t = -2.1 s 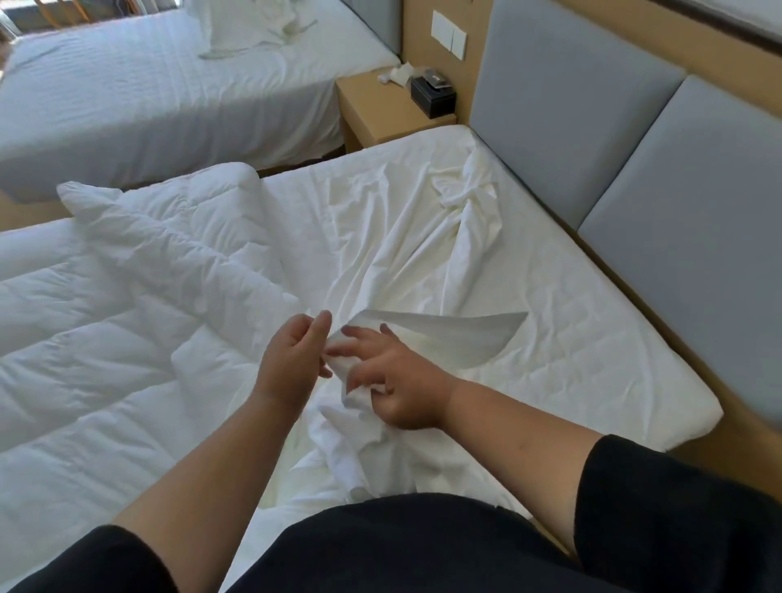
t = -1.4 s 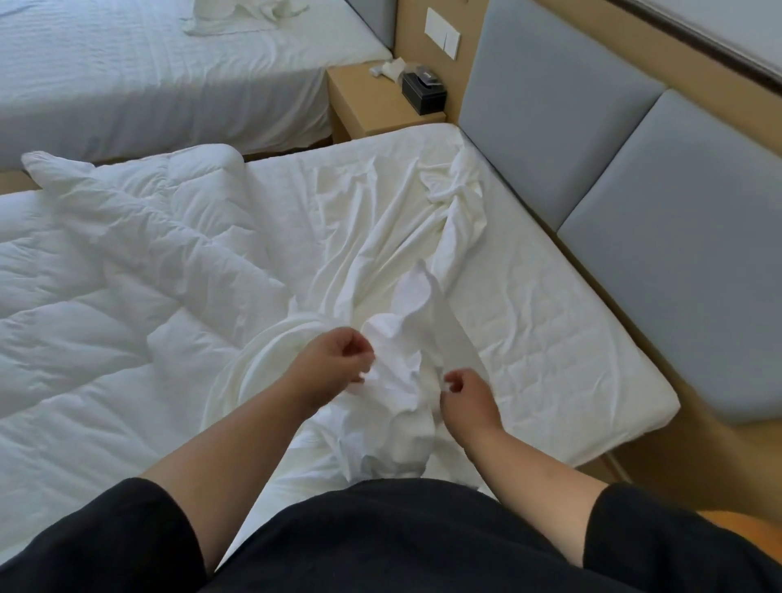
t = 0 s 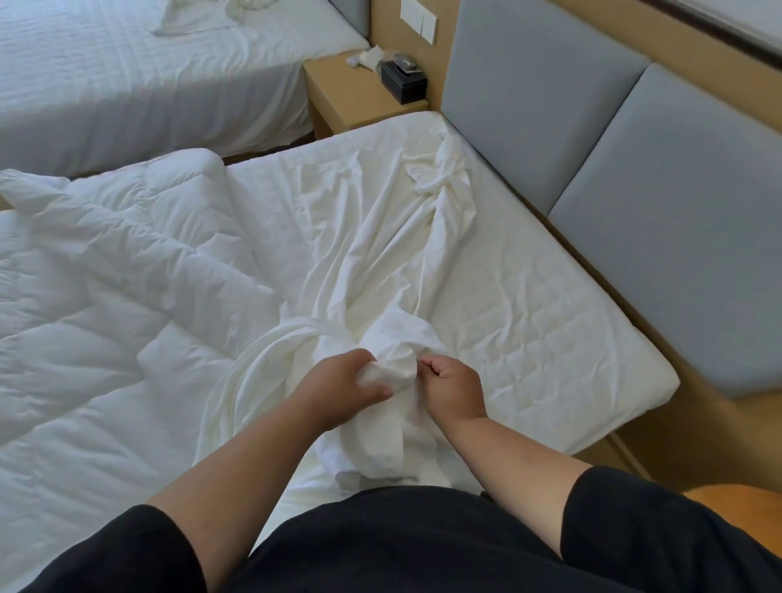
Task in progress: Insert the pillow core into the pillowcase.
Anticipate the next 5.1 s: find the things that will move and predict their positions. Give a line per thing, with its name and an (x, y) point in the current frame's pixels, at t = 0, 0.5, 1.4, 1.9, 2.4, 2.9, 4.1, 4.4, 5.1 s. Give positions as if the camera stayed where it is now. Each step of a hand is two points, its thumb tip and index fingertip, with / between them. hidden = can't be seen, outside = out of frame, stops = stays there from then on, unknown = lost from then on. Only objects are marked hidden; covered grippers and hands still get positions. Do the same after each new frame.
white fabric bedding cover: (373, 324) (369, 363) (391, 338) (384, 335) (358, 327) (353, 333) (345, 313) (345, 323) (359, 333)
left hand: (390, 384)/(375, 367) (405, 424)/(396, 427) (383, 367)/(390, 368) (367, 392)/(364, 392) (350, 374)/(340, 394) (345, 370)/(327, 391) (352, 359)/(362, 352) (378, 372)/(361, 384) (357, 356)/(342, 361)
right hand: (418, 359)/(408, 372) (447, 432)/(459, 475) (439, 420)/(434, 436) (454, 325)/(456, 324) (379, 423)/(378, 397) (368, 434)/(370, 440) (364, 364)/(358, 375) (366, 365)/(357, 377) (415, 471)/(412, 480)

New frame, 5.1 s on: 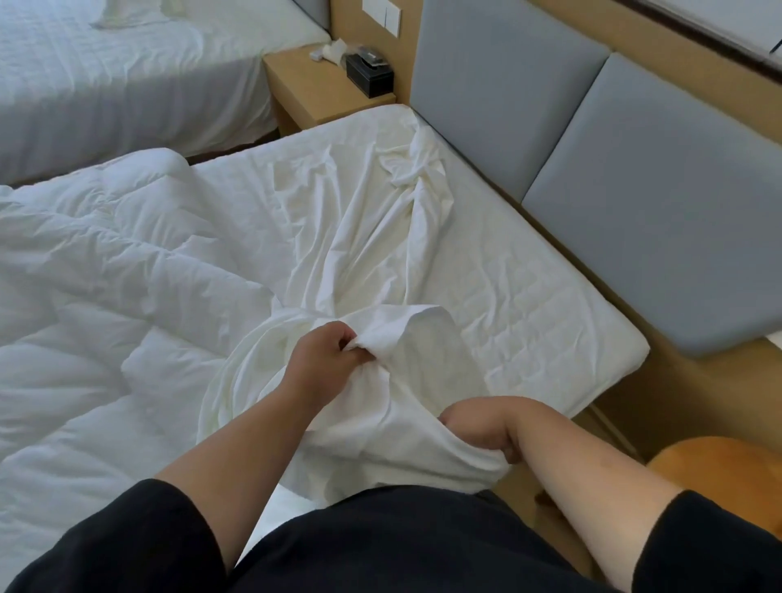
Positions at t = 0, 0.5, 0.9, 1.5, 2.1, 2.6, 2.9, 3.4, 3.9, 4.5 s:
white fabric bedding cover: (367, 324) (369, 321) (358, 310) (358, 308) (385, 300) (383, 316) (374, 322) (366, 309) (343, 317) (335, 336)
left hand: (366, 347)/(352, 354) (364, 343)/(355, 363) (360, 329)/(349, 361) (342, 329)/(330, 364) (403, 349)/(406, 342) (372, 339)/(379, 345) (378, 354)/(382, 359) (346, 340)/(341, 328) (321, 355)/(334, 355) (345, 416)/(371, 400)
right hand: (436, 454)/(432, 464) (392, 365)/(387, 350) (365, 346)/(374, 365) (379, 322)/(369, 331) (452, 341)/(445, 356) (430, 382)/(411, 375) (441, 364)/(428, 394) (412, 330)/(411, 328) (386, 328)/(404, 349) (367, 334)/(370, 348)

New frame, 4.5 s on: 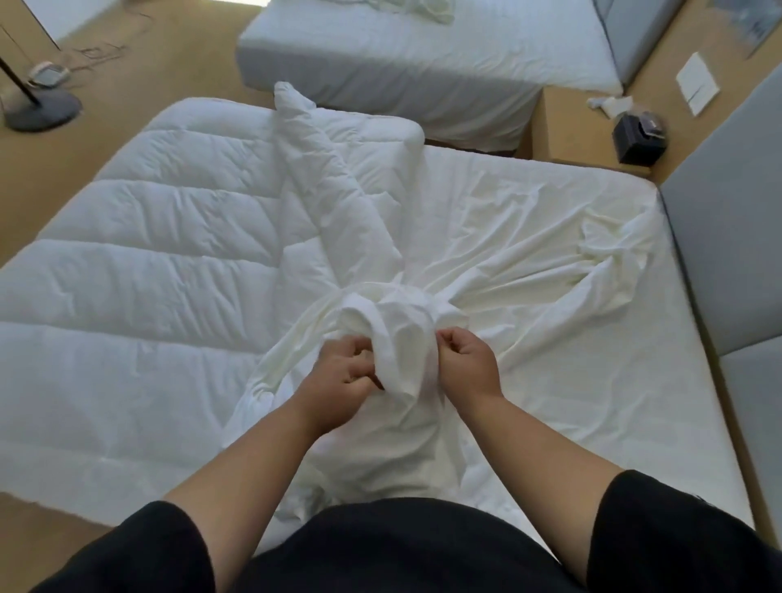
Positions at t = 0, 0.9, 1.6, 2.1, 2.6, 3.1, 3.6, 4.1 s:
white fabric bedding cover: (409, 318) (445, 322) (445, 312) (428, 307) (453, 315) (456, 335) (445, 326) (425, 326)
left hand: (369, 379)/(397, 385) (421, 331)/(413, 339) (421, 337)/(426, 348) (429, 347)/(453, 353) (443, 348)/(418, 360) (408, 313)/(408, 338) (418, 340)/(408, 354) (394, 305)/(389, 313)
right hand: (435, 337)/(429, 349) (469, 360)/(469, 381) (426, 354)/(419, 352) (428, 320)/(439, 336) (462, 346)/(459, 353) (442, 427)/(445, 410) (439, 355)/(446, 330) (437, 354)/(440, 356)

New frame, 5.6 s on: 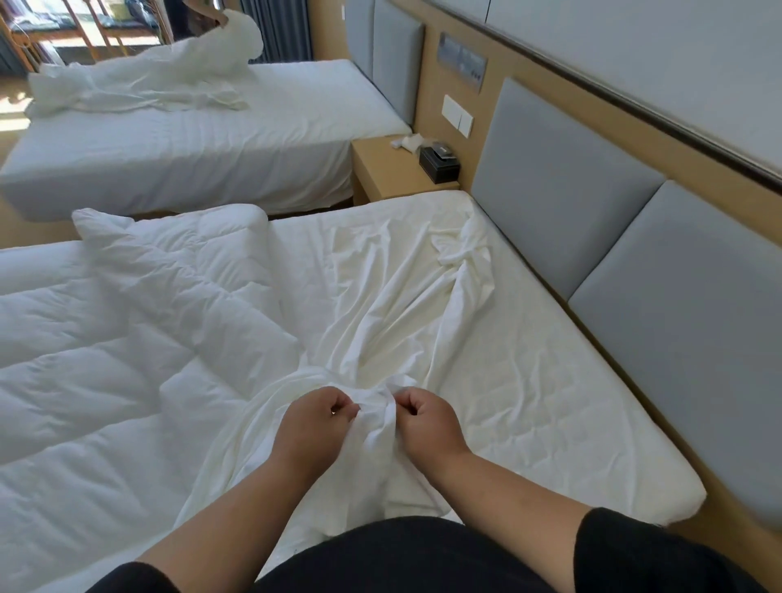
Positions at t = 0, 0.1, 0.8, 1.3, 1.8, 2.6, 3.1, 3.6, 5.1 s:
white fabric bedding cover: (379, 373) (373, 374) (353, 372) (341, 382) (353, 395) (354, 393) (355, 389) (354, 392) (358, 382)
left hand: (351, 403)/(349, 420) (335, 397)/(327, 418) (340, 399)/(333, 423) (363, 473)/(364, 441) (346, 423)/(367, 423) (347, 429)/(352, 436) (360, 428)/(355, 453) (298, 405)/(285, 428) (347, 421)/(326, 443)
right hand: (385, 403)/(381, 413) (399, 398)/(394, 414) (378, 411)/(371, 413) (369, 414)/(367, 437) (389, 458)/(382, 447) (397, 469)/(381, 460) (379, 440)/(369, 447) (393, 425)/(398, 452) (411, 406)/(408, 410)

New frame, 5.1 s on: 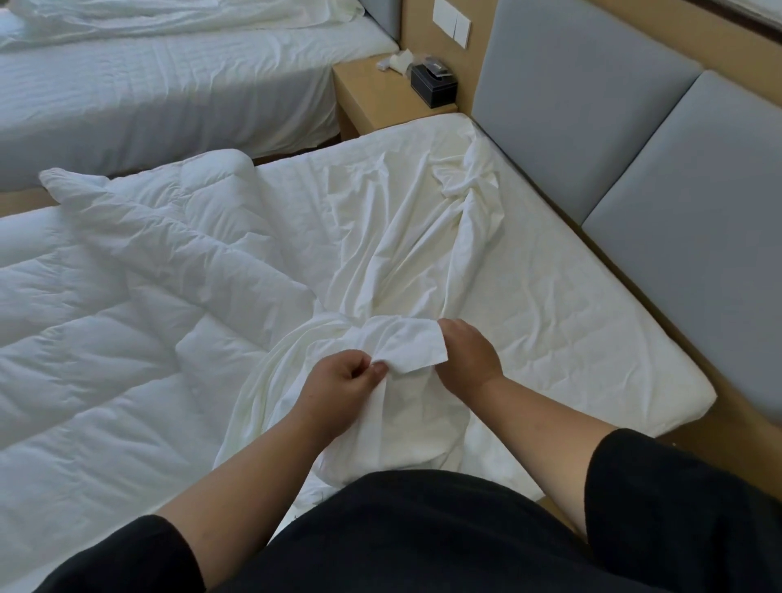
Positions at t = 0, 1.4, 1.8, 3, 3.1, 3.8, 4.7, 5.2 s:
white fabric bedding cover: (385, 324) (451, 360) (464, 351) (470, 356) (460, 358) (476, 309) (512, 301) (497, 300)
left hand: (380, 363)/(362, 387) (413, 476)/(394, 467) (291, 516)/(268, 524) (339, 492)/(334, 511) (296, 534)/(305, 542) (559, 326)/(520, 293) (511, 290)/(496, 293) (473, 281)/(463, 295)
right hand: (441, 343)/(437, 348) (559, 310)/(561, 308) (612, 246)/(602, 245) (579, 252)/(575, 249) (577, 250)/(577, 244) (540, 280)/(535, 267) (540, 262)/(527, 273) (514, 267)/(522, 285)

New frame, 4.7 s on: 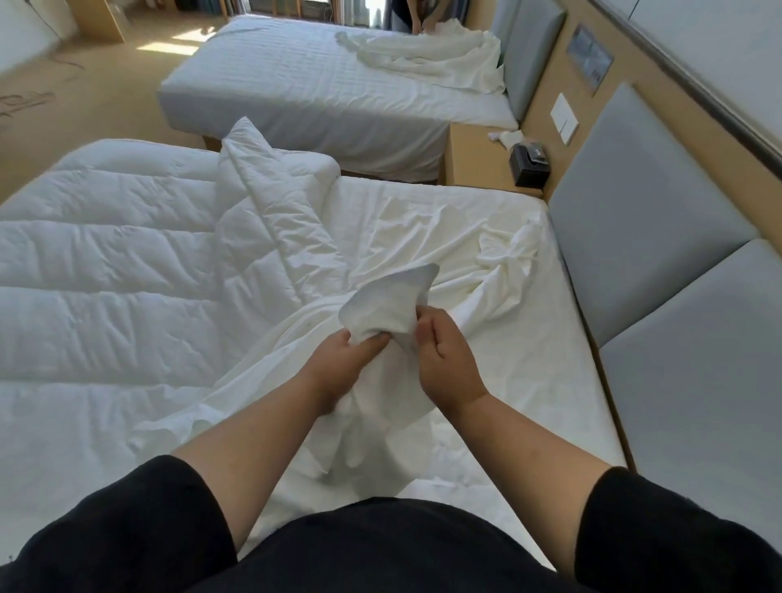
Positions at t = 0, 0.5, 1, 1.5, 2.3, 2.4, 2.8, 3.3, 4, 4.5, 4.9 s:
white fabric bedding cover: (385, 342) (371, 334) (367, 343) (346, 353) (347, 349) (360, 351) (359, 375) (337, 387) (327, 395) (308, 414) (293, 418)
left hand: (387, 331)/(384, 331) (355, 306)/(346, 316) (376, 347)/(373, 323) (334, 435)/(314, 369) (272, 409)/(264, 408) (285, 438)/(269, 401) (267, 478)/(268, 464) (83, 503)/(107, 500) (238, 494)/(240, 458) (220, 512)/(192, 459) (199, 522)/(165, 479)
right hand: (421, 318)/(409, 324) (401, 314)/(401, 333) (379, 342)/(389, 253) (414, 319)/(420, 289) (470, 307)/(483, 284) (471, 323)/(484, 301) (493, 350)/(507, 337) (504, 349)/(520, 339) (412, 402)/(397, 368) (320, 451)/(312, 431) (350, 422)/(354, 396)

